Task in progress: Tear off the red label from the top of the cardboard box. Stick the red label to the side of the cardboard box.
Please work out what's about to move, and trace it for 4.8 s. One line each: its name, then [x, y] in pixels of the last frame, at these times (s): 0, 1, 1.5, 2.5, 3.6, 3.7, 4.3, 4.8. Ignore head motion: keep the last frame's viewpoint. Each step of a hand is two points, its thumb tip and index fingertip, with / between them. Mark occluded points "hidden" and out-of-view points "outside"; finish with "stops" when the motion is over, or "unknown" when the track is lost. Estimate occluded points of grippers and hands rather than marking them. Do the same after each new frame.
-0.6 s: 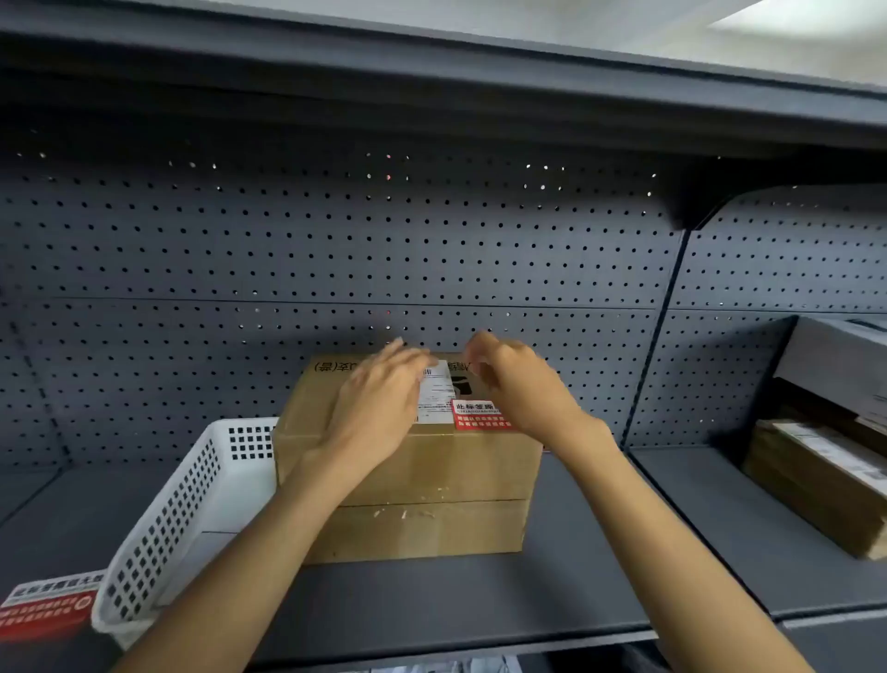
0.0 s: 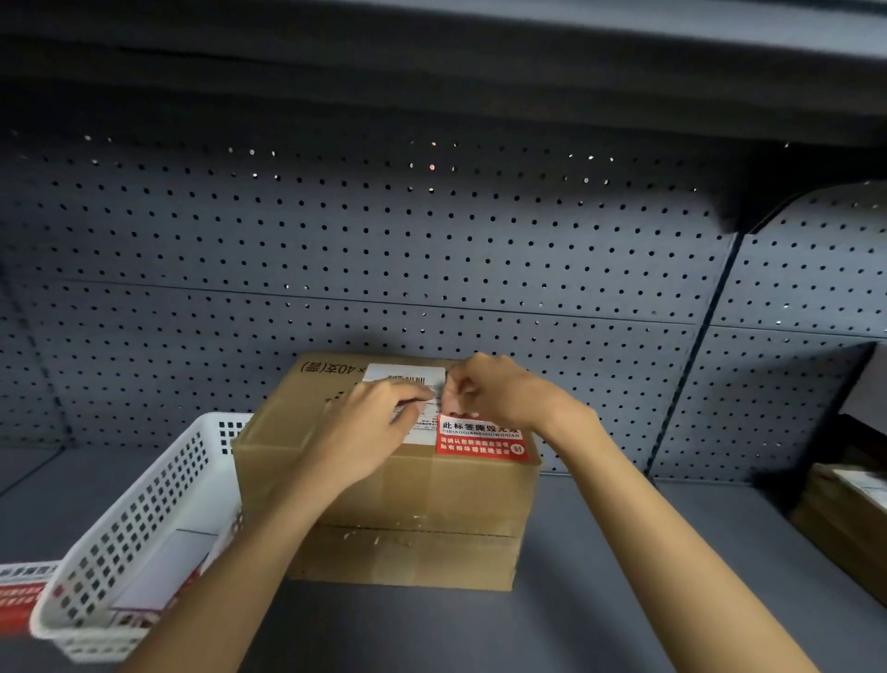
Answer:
red and white label: [482, 438] [482, 430] [438, 443] [370, 568] [393, 537] [393, 537] [396, 532] [395, 529]
left hand: [420, 400]/[433, 385] [420, 396]/[432, 389] [380, 397]/[395, 397] [336, 535]/[331, 545] [366, 517]/[334, 536] [365, 517]/[328, 531] [382, 524]/[338, 544] [379, 572]/[344, 580]
right hand: [453, 399]/[445, 413] [463, 397]/[465, 399] [442, 409]/[427, 412] [404, 528]/[429, 562] [424, 509]/[465, 543] [435, 508]/[478, 549] [383, 522]/[428, 567] [379, 549]/[411, 595]

